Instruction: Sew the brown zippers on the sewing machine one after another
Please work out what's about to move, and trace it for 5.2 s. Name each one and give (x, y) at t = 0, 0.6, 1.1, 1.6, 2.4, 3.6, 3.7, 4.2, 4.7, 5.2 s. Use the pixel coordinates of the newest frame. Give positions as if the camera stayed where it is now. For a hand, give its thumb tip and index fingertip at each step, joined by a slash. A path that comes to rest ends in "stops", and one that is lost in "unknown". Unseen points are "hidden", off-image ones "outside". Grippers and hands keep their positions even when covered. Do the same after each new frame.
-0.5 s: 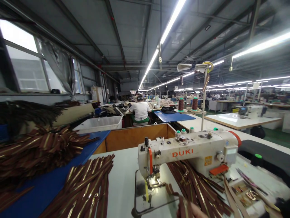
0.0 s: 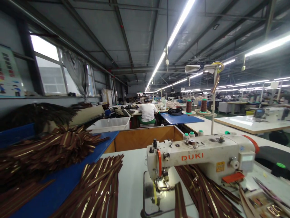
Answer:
brown zipper with gold teeth: hidden (150, 217) (156, 201) (157, 200) (157, 199) (160, 196) stops

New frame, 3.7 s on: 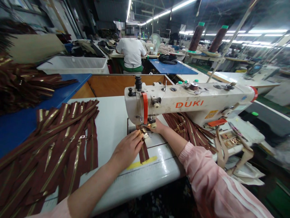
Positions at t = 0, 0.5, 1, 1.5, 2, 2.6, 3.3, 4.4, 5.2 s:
brown zipper with gold teeth: (141, 138) (141, 137) (140, 136) (140, 138) (140, 138) (140, 139) (140, 138) (140, 136) (140, 130)
left hand: (143, 142)/(144, 135) (142, 141)/(144, 135) (145, 153)/(144, 143) (143, 165)/(147, 157) (142, 169)/(148, 160) (142, 166)/(149, 159) (142, 167)/(150, 159) (142, 162)/(148, 155) (142, 146)/(145, 138)
right hand: (140, 126)/(137, 122) (141, 125)/(138, 122) (149, 126)/(147, 127) (150, 158)/(144, 157) (149, 160)/(145, 158) (152, 163)/(146, 163) (145, 147)/(144, 146) (144, 144)/(145, 144) (144, 137)/(144, 138)

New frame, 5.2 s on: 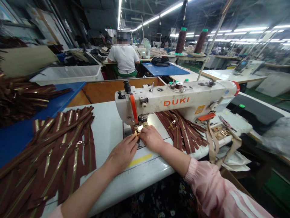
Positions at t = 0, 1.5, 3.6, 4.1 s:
brown zipper with gold teeth: (135, 131) (126, 141) (106, 163) (95, 176)
left hand: (138, 145)/(140, 138) (120, 158)/(127, 157) unknown
right hand: (139, 137)/(139, 138) (138, 138)/(139, 141) (126, 141)/(129, 143) (132, 141)/(131, 144)

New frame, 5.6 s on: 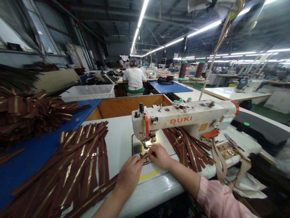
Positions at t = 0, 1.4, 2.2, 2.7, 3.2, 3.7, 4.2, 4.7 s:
brown zipper with gold teeth: (111, 185) (139, 195) (141, 192) (146, 191) stops
left hand: (141, 163)/(147, 161) (143, 167)/(149, 167) (144, 170)/(149, 164) (144, 162)/(148, 155) (145, 159)/(148, 152) (145, 160)/(148, 153) (145, 158)/(149, 151) (145, 157)/(149, 151)

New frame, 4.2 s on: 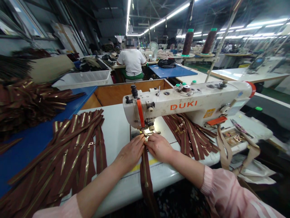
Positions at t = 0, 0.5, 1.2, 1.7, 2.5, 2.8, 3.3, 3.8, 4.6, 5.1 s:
brown zipper with gold teeth: (145, 176) (146, 177) (145, 175) (147, 175) (153, 180) (153, 180) (152, 179) (152, 179) stops
left hand: (143, 146)/(147, 139) (143, 145)/(147, 139) (143, 145)/(147, 141) (143, 145)/(146, 139) (152, 176)/(156, 164) (151, 168)/(156, 159) (150, 168)/(157, 162) (149, 169)/(157, 167) (144, 159)/(151, 155) (144, 159)/(150, 155)
right hand: (146, 146)/(145, 147) (146, 146)/(145, 146) (146, 146)/(146, 146) (147, 144)/(146, 145) (153, 157)/(149, 160) (152, 156)/(148, 156) (153, 158)/(149, 160) (151, 162)/(149, 161) (155, 159)/(152, 158) (152, 162)/(152, 161)

